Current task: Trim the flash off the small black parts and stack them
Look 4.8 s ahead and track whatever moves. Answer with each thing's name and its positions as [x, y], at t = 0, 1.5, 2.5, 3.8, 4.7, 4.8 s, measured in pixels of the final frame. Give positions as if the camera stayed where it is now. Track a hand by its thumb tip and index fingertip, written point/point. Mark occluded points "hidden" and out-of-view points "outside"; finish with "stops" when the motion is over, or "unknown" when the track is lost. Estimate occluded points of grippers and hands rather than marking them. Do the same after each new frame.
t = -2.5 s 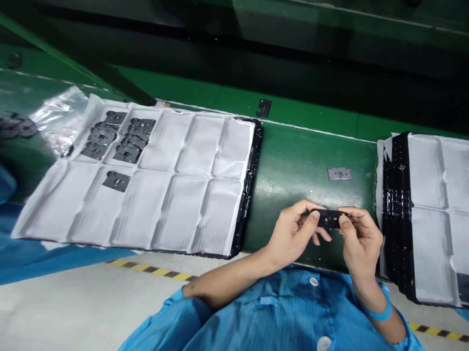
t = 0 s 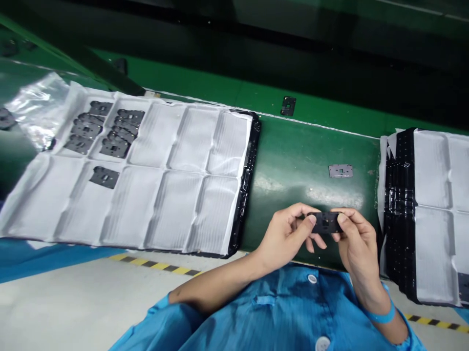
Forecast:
small black plastic plate: [325, 222] [317, 210] [315, 173] [306, 155] stops
small black plastic plate: [340, 171] [340, 171] [340, 171] [348, 172] [344, 212] [343, 217]
left hand: [325, 216]/[322, 220] [310, 203]/[307, 205] [308, 172]/[314, 162] [344, 187]/[346, 167] [348, 225]/[342, 234] [347, 231]/[333, 231]
right hand: [338, 213]/[329, 216] [328, 211]/[323, 206] [334, 222]/[327, 213] [372, 217]/[366, 213] [354, 215]/[348, 202] [352, 214]/[345, 203]

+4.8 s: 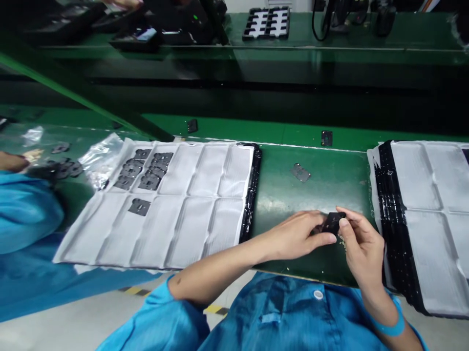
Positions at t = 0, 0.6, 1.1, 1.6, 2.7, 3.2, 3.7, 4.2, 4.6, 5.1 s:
left hand: [337, 236]/[326, 238] [326, 221]/[316, 234] [322, 226]/[320, 238] [322, 225]/[319, 240] [321, 225]/[319, 240] [323, 221]/[319, 234] [316, 214]/[314, 233] [316, 213]/[310, 227] [315, 212]/[308, 227] [313, 212]/[306, 225]
right hand: [342, 221]/[335, 211] [337, 219]/[332, 214] [341, 218]/[329, 218] [338, 219]/[327, 220] [338, 219]/[327, 223] [344, 231]/[332, 223] [335, 229]/[324, 225] [331, 230]/[319, 224] [332, 228]/[320, 225] [329, 231]/[321, 233]

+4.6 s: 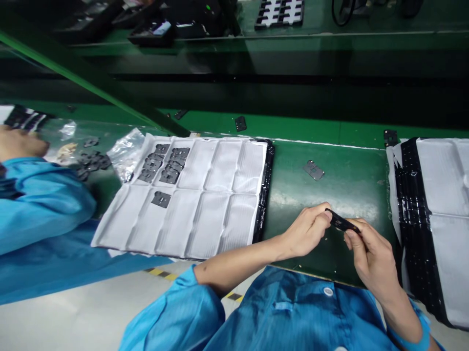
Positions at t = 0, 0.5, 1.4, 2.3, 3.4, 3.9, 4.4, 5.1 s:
small black plastic plate: [342, 222] [340, 223] [357, 213] [342, 219] [340, 224] [343, 225] [344, 230] [328, 213]
left hand: [331, 212]/[324, 227] [328, 212]/[321, 225] [326, 232]/[340, 228] [335, 210]/[332, 219] [335, 215]/[329, 230] [336, 215]/[331, 232] [336, 224]/[334, 238] [319, 204]/[318, 212]
right hand: [349, 230]/[337, 226] [345, 232]/[337, 234] [361, 223]/[356, 221] [348, 229]/[344, 238] [349, 225]/[343, 217] [353, 224]/[345, 220] [355, 223]/[346, 226] [338, 224]/[333, 225]

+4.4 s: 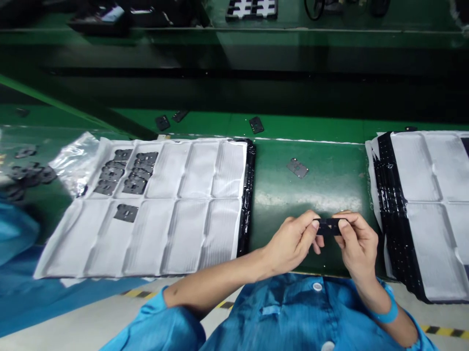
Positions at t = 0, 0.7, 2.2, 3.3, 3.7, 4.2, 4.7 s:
small black plastic plate: [329, 226] [313, 211] [296, 167] stops
small black plastic plate: [256, 125] [256, 125] [294, 138] [347, 211] [351, 220] [352, 221] [348, 217]
left hand: [321, 222]/[320, 235] [304, 203]/[304, 211] [295, 140]/[291, 141] [336, 219]/[321, 219] [328, 220]/[325, 227] [326, 222]/[325, 228] [327, 219]/[320, 222]
right hand: [339, 218]/[331, 221] [324, 220]/[319, 222] [324, 220]/[320, 217] [336, 214]/[336, 219] [349, 214]/[340, 214] [349, 214]/[337, 218] [346, 221]/[336, 219]

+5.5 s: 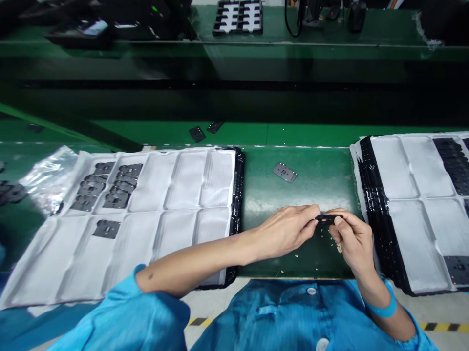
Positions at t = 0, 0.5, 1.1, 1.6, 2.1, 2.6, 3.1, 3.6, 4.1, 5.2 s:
small black plastic plate: [328, 218] [328, 218] [325, 220] [322, 223] [323, 224] [321, 224] [320, 225] [325, 220] [325, 215] [323, 220]
left hand: [315, 223]/[309, 230] [313, 222]/[308, 230] [313, 213]/[308, 230] [312, 213]/[314, 225] [316, 221]/[311, 226] [311, 215]/[309, 228] [309, 223]/[308, 229] [302, 224]/[304, 231] [313, 215]/[320, 210] [317, 212]/[314, 215]
right hand: [335, 216]/[324, 221] [334, 222]/[323, 223] [331, 224]/[322, 226] [325, 229]/[322, 244] [326, 228]/[316, 231] [323, 228]/[314, 231] [323, 228]/[315, 236] [330, 222]/[325, 230] [330, 221]/[323, 225] [326, 222]/[321, 231]

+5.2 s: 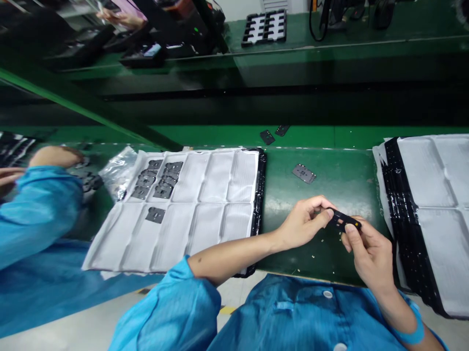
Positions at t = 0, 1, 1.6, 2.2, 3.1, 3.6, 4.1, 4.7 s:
small black plastic plate: [343, 221] [346, 223] [344, 228] [331, 224] [303, 175] [305, 174] [304, 183] [301, 182]
small black plastic plate: [267, 137] [267, 137] [267, 137] [267, 137] [267, 137] [267, 137] [267, 137] [307, 136]
left hand: [337, 213]/[334, 216] [341, 214]/[331, 222] [339, 223]/[330, 228] [326, 220]/[326, 225] [295, 173]/[299, 170] [301, 181]/[308, 170] [299, 188]/[307, 180] [306, 145]/[305, 131]
right hand: [347, 224]/[340, 233] [356, 220]/[350, 223] [354, 222]/[349, 227] [344, 223]/[342, 224] [325, 233]/[322, 236] [334, 229]/[324, 234] [333, 231]/[322, 235] [337, 232]/[326, 236]

